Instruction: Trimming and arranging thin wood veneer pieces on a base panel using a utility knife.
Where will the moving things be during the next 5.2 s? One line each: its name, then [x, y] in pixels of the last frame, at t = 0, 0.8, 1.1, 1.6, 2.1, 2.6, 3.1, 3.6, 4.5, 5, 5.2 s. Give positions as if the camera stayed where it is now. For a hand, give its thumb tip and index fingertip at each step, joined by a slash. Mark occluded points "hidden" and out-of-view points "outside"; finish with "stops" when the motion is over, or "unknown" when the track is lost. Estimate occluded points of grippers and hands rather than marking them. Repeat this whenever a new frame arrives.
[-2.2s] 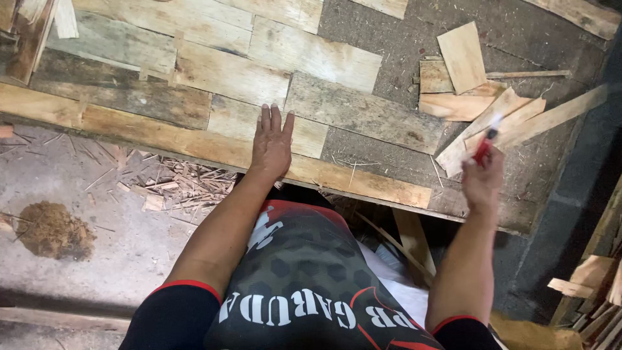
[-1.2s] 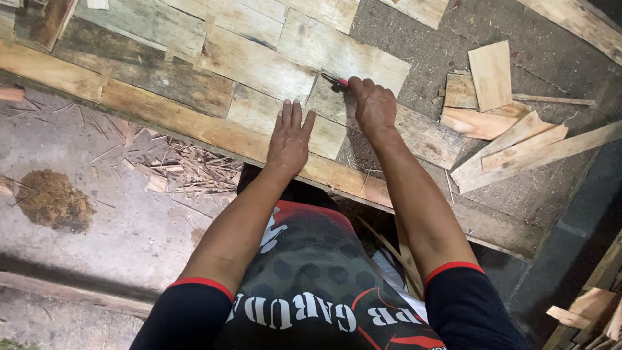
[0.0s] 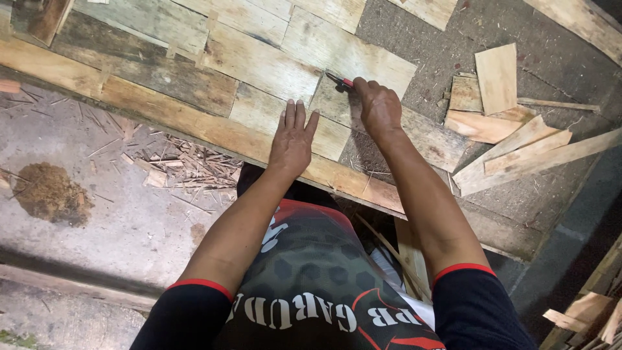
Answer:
red utility knife: [347, 83] [346, 82] [345, 83] [351, 84] [367, 76] [451, 33] [440, 61] [435, 60] [426, 55] [430, 49] [431, 49]
gray mottled veneer strip: [393, 123] [393, 123] [393, 123] [391, 124] [393, 120] [408, 106] [386, 108] [388, 103] stops
left hand: [301, 139]/[314, 109] [305, 138]/[314, 108] [303, 138]/[313, 110] [323, 113]/[305, 91] [354, 122]/[350, 120] [386, 78]/[391, 75] [388, 59]/[393, 50] [399, 57]/[402, 44] [349, 163]/[368, 128] stops
right hand: [374, 98]/[359, 86] [372, 96]/[360, 85] [368, 95]/[359, 89] [376, 99]/[363, 87] [389, 97]/[379, 81] [445, 57]/[456, 37] [439, 79]/[452, 47] [427, 78]/[442, 53] [416, 79]/[433, 54] [421, 76]/[436, 51] [429, 71]/[436, 51]

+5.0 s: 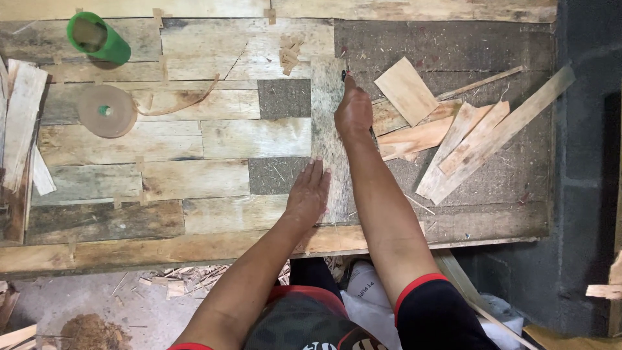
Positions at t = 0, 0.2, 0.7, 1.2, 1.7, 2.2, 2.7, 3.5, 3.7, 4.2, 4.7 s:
red utility knife: [345, 78] [346, 78] [345, 81] [345, 89] [344, 95] [344, 106] [344, 119] [345, 131] [344, 132] [344, 140] [345, 150]
left hand: [325, 206]/[327, 168] [326, 208]/[328, 167] [326, 206]/[327, 170] [324, 205]/[327, 173] [324, 205]/[326, 173] [324, 207]/[326, 174] [323, 209]/[325, 175] [323, 210]/[325, 179] [323, 215]/[325, 179] stops
right hand: [350, 103]/[351, 76] [354, 97]/[352, 76] [352, 105]/[352, 78] [353, 119]/[353, 87] [353, 121]/[350, 94] [353, 135]/[352, 104] [348, 145]/[348, 121] [351, 154]/[349, 131] [352, 158]/[349, 134] [353, 164]/[349, 141] [351, 173]/[350, 151]

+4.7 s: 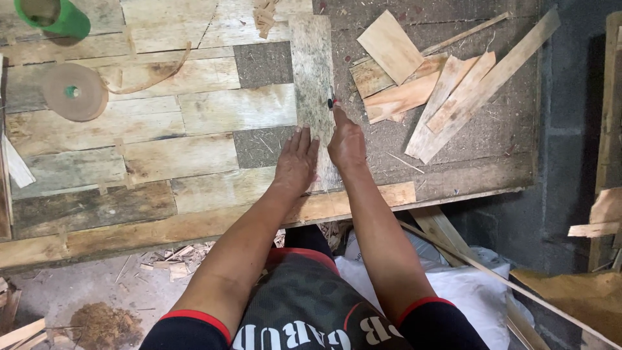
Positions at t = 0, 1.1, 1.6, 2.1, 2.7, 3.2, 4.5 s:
red utility knife: [332, 105] [349, 143] [349, 173] [344, 192] [351, 217] [356, 237] [380, 278]
right hand: [340, 129]/[338, 106] [347, 151]/[343, 129] [347, 164]/[343, 144] [346, 174]/[342, 153] [345, 193]/[344, 174] [344, 214]/[347, 187] [374, 207]/[376, 184]

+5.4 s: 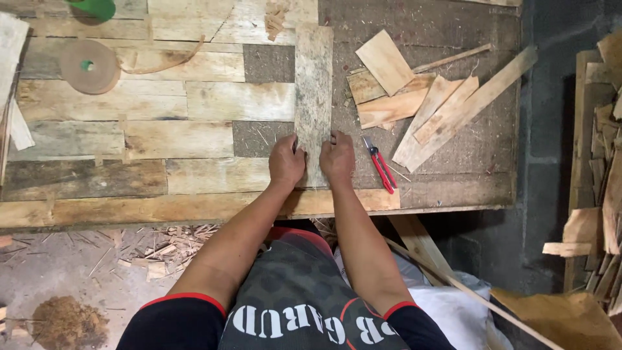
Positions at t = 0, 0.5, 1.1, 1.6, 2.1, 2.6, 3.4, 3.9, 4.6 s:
gray mottled veneer strip: [313, 105] [327, 98] [339, 117] [345, 119] [334, 127] [273, 125] [202, 121] [270, 140] [300, 147]
long thin veneer sliver: hidden hidden hidden hidden [374, 172] [467, 172] [458, 158] stops
left hand: [300, 147]/[294, 135] [318, 138]/[305, 128] [316, 151]/[309, 134] [317, 155]/[314, 143] [291, 158]/[289, 139] [229, 151]/[232, 137] [253, 147]/[234, 143] [231, 150]/[216, 152] [206, 146]/[206, 139]
right hand: [327, 139]/[333, 131] [329, 134]/[324, 133] [366, 102]/[363, 97] [366, 102]/[362, 90] [407, 81]/[403, 84] [413, 109]/[409, 107] [332, 147]/[329, 139] [344, 151]/[354, 140] [335, 150]/[333, 155]

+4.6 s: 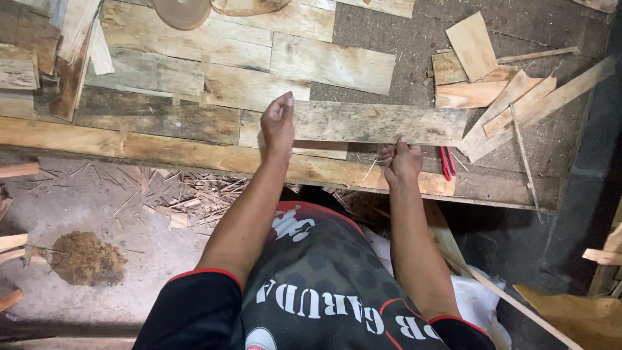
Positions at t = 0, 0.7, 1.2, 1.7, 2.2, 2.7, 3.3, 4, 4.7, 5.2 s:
gray mottled veneer strip: [379, 124] [380, 133] [368, 139] [389, 113] [391, 104] [391, 105] [388, 107] [386, 109] [399, 108] [375, 118]
left hand: [293, 105]/[292, 98] [285, 129]/[286, 129] [282, 153]/[287, 155] [249, 174]/[250, 176] [248, 203]/[240, 200] [272, 175]/[267, 175] [299, 139]/[300, 111] [298, 137]/[300, 112] [301, 133]/[298, 106] [315, 120]/[316, 126]
right hand: [404, 134]/[399, 139] [408, 138]/[409, 139] [396, 136]/[396, 135] [408, 126]/[406, 128] [413, 116]/[414, 121] [412, 115]/[414, 122] [410, 120]/[412, 124] [408, 123]/[411, 128] [419, 125]/[418, 126] [400, 140]/[397, 142]

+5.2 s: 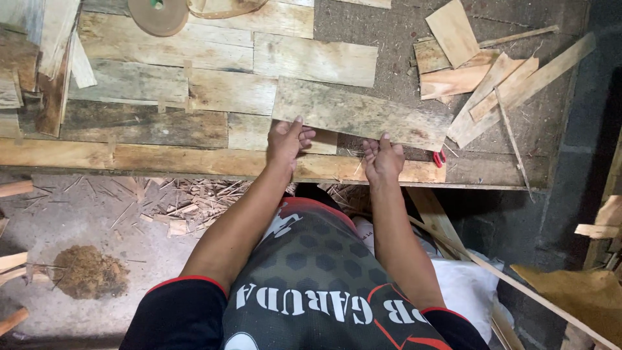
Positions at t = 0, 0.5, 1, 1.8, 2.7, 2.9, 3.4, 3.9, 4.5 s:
gray mottled veneer strip: [362, 114] [380, 103] [377, 99] [373, 98] [363, 98] stops
left hand: [301, 120]/[303, 126] [286, 133]/[283, 118] [279, 138]/[289, 113] [287, 137]/[282, 112] stops
right hand: [388, 134]/[386, 136] [403, 114]/[403, 117] [400, 109]/[402, 112] [397, 108]/[399, 112] [386, 110]/[386, 118] [386, 111]/[385, 120] stops

